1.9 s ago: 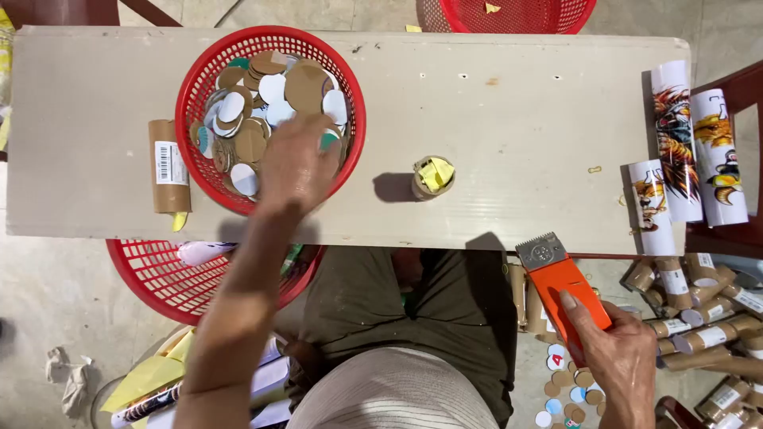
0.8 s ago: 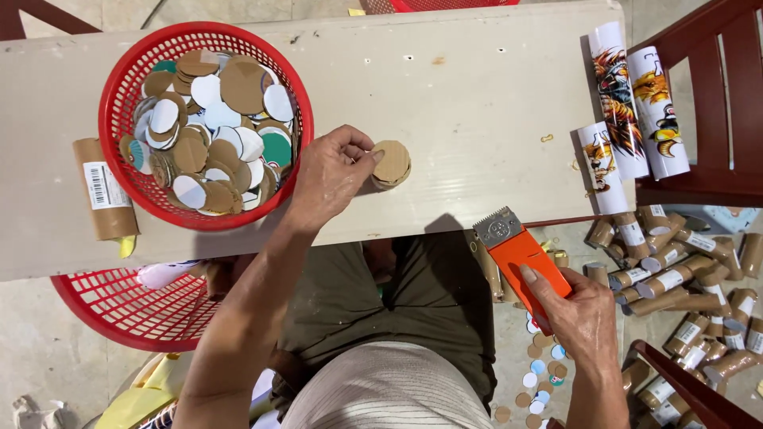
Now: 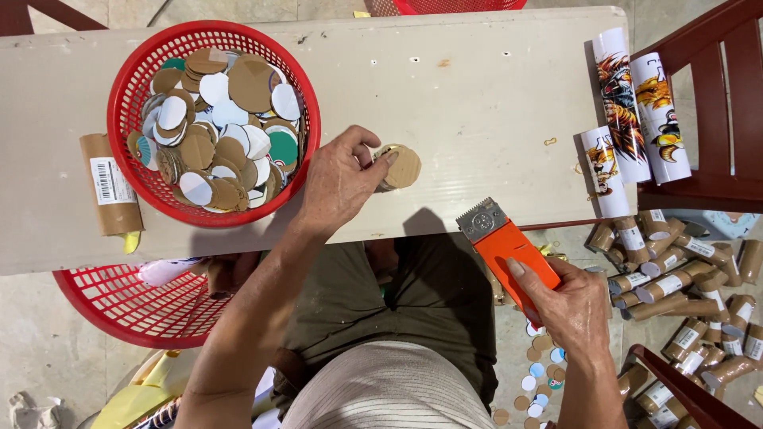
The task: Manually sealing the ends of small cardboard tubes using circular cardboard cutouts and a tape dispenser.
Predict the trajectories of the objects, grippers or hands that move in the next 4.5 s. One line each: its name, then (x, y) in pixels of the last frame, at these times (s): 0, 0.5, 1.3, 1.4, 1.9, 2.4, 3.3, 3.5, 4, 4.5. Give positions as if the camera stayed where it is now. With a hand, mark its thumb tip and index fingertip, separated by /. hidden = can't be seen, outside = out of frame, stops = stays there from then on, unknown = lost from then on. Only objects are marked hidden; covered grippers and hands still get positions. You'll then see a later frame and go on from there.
orange tape dispenser: (508, 253) (505, 253) (490, 298) (483, 298) (485, 260) (459, 213) (461, 212) (483, 239) (476, 273) (458, 280)
cardboard tube with yellow stuffing: (393, 172) (392, 172) (389, 171) (389, 171) (389, 171) (389, 171) (398, 187) stops
left hand: (396, 159)/(377, 151) (412, 193)/(393, 140) (394, 210)/(415, 219) (410, 224)/(432, 244) (341, 140)/(346, 156) (372, 129)/(373, 142) (408, 191)/(404, 121) (398, 212)/(401, 120) (410, 223)/(433, 239) (394, 235)/(411, 244)
right hand: (514, 265)/(528, 271) (512, 265)/(527, 268) (506, 318)/(511, 305) (499, 321)/(504, 302) (497, 279)/(505, 272) (463, 224)/(481, 242) (452, 234)/(491, 234) (484, 246)/(502, 249) (495, 293)/(503, 290) (471, 305)/(489, 279)

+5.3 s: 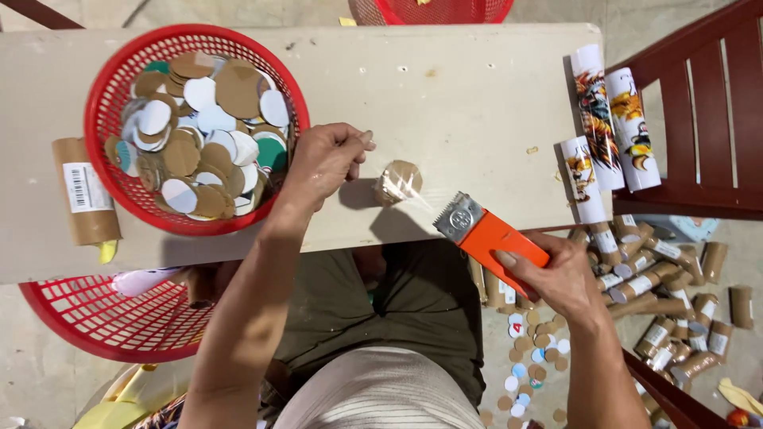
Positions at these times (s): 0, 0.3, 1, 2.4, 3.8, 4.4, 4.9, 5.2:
orange tape dispenser: (491, 240) (460, 221) (471, 213) (484, 169) stops
cardboard tube with yellow stuffing: (396, 186) (396, 186) (405, 183) (475, 256) hidden hidden hidden hidden
brown cardboard disc: (402, 179) (402, 179) (407, 176) (506, 227) hidden hidden hidden hidden
labelled cardboard tube with yellow stuffing: hidden hidden hidden hidden hidden hidden (513, 249) (577, 293)
left hand: (368, 138)/(371, 149) (379, 165)/(388, 172) (431, 180)/(407, 146) (467, 306)/(457, 286) (323, 258)/(310, 235) (304, 272)/(291, 237) (375, 232)/(367, 197) (490, 295)/(488, 225)
right hand: (502, 254)/(508, 249) (464, 233)/(480, 246) (456, 233)/(501, 230) (512, 229)/(506, 197) (483, 287)/(521, 263) (474, 269)/(490, 253) (488, 272)/(516, 252) (546, 310)/(559, 294)

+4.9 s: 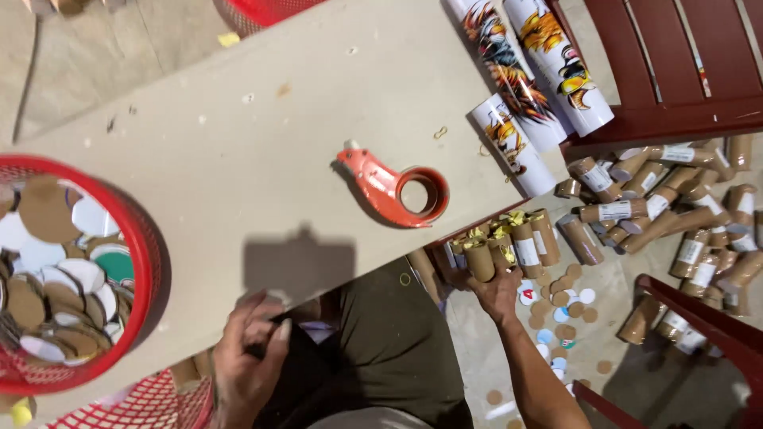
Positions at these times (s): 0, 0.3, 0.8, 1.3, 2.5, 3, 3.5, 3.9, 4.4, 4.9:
orange tape dispenser: (392, 188) (392, 188) (392, 188) (392, 188) (398, 212) (396, 220) (372, 302) (346, 386) (350, 355) (384, 303)
labelled cardboard tube with yellow stuffing: (479, 260) (538, 330) (249, 246) (242, 250) (239, 285) (235, 286) (161, 342) stops
white cardboard disc: hidden hidden hidden hidden (240, 277) (236, 279) (153, 341) stops
cardboard tube with white label: hidden (497, 306) (194, 251) (198, 240) stops
left hand: (281, 331)/(256, 300) (400, 407)/(377, 320) (223, 278)/(168, 259) (73, 322)/(6, 309) (265, 297)/(230, 250) (254, 293)/(225, 257) (220, 338)/(122, 293) (224, 413)/(264, 394) (225, 344)/(243, 350) (167, 212)/(182, 228)
right hand: (463, 288)/(489, 255) (514, 348)/(530, 317) (244, 265)/(270, 227) (256, 267)/(264, 231) (385, 258)/(408, 214) (395, 276)/(426, 233) (389, 366)/(397, 314) outside/(371, 380) (362, 390)/(375, 369) (393, 323)/(407, 322)

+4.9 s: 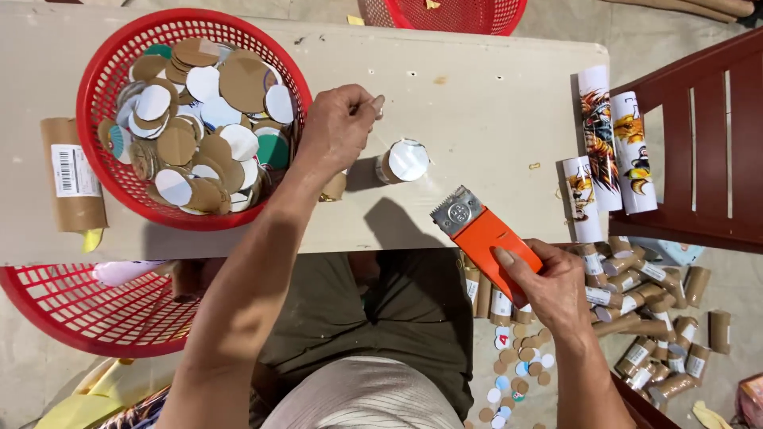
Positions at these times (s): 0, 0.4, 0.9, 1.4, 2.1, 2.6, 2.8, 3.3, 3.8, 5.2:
orange tape dispenser: (486, 241) (462, 226) (479, 202) (512, 258) (470, 269) (496, 232) (472, 220) (475, 211) (521, 231) (512, 343)
labelled cardboard tube with yellow stuffing: (398, 167) (398, 167) (413, 171) (407, 176) (407, 176) (407, 176) (407, 176) (415, 172) (406, 166) (496, 218)
white cardboard disc: (408, 160) (408, 160) (420, 161) (415, 167) (415, 167) (415, 167) (415, 167) (419, 165) (409, 157) (476, 179)
left hand: (382, 102)/(377, 120) (398, 154)/(370, 110) (430, 176)/(406, 134) (407, 211)/(429, 108) (416, 226)/(426, 234) (379, 123)/(379, 136) (397, 149)/(397, 153) (438, 168)/(427, 139) (437, 165)/(407, 141) (514, 192)/(489, 159)
right hand: (503, 251)/(503, 259) (469, 229)/(479, 248) (454, 220)/(498, 229) (529, 269)/(527, 265) (488, 288)/(492, 274) (511, 240)/(518, 248) (478, 227)/(489, 244) (470, 217)/(498, 231) (519, 243)/(550, 261) (521, 349)/(527, 356)

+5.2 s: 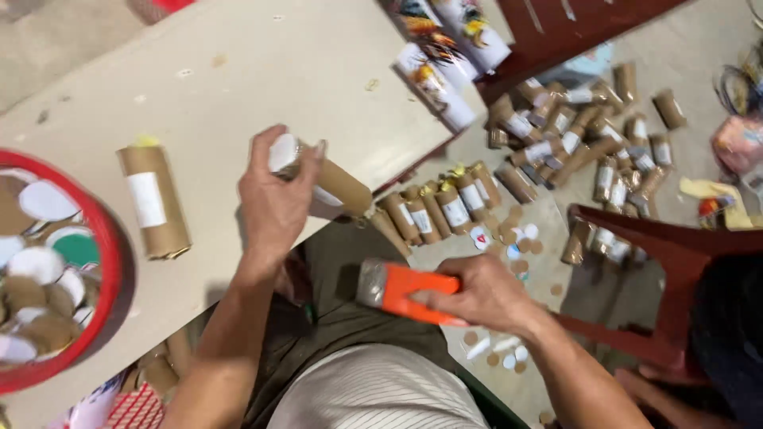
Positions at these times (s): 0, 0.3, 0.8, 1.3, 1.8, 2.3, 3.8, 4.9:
orange tape dispenser: (408, 292) (423, 320) (438, 333) (421, 310) (396, 306) (391, 303) (392, 263) (328, 196)
labelled cardboard tube with yellow stuffing: (324, 182) (455, 193) (558, 203) hidden hidden hidden hidden hidden
white cardboard disc: (284, 154) (434, 158) hidden hidden hidden hidden hidden hidden
cardboard tube with white label: (154, 200) (154, 200) (154, 200) (154, 200) (187, 212) (231, 181) (213, 191) (213, 191)
left hand: (320, 148)/(285, 125) (462, 163)/(436, 148) (543, 166)/(492, 154) (228, 182)/(143, 157) (209, 253)/(174, 207) (243, 188)/(228, 157) (135, 211)/(122, 178) (229, 220)/(152, 157)
right hand: (422, 291)/(441, 289) (431, 331)/(447, 321) (446, 340)/(457, 324) (431, 315)/(450, 307) (400, 316)/(421, 297) (399, 313)/(418, 296) (408, 275)/(416, 275) (344, 202)/(360, 195)

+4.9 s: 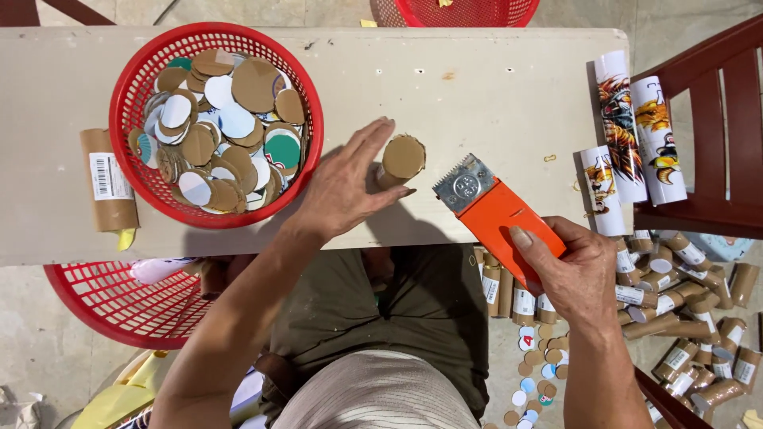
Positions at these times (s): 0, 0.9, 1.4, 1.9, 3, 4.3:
orange tape dispenser: (498, 218) (501, 220) (500, 220) (502, 227) (498, 219) (453, 214)
left hand: (409, 195)/(387, 120) (414, 188)/(397, 121) (410, 182)/(399, 133) (412, 201)/(388, 112) (367, 112)/(367, 132) (427, 174)/(404, 147)
right hand: (516, 230)/(523, 231) (519, 231)/(521, 231) (518, 231)/(521, 231) (521, 236)/(525, 235) (517, 228)/(530, 234) (464, 213)/(464, 223)

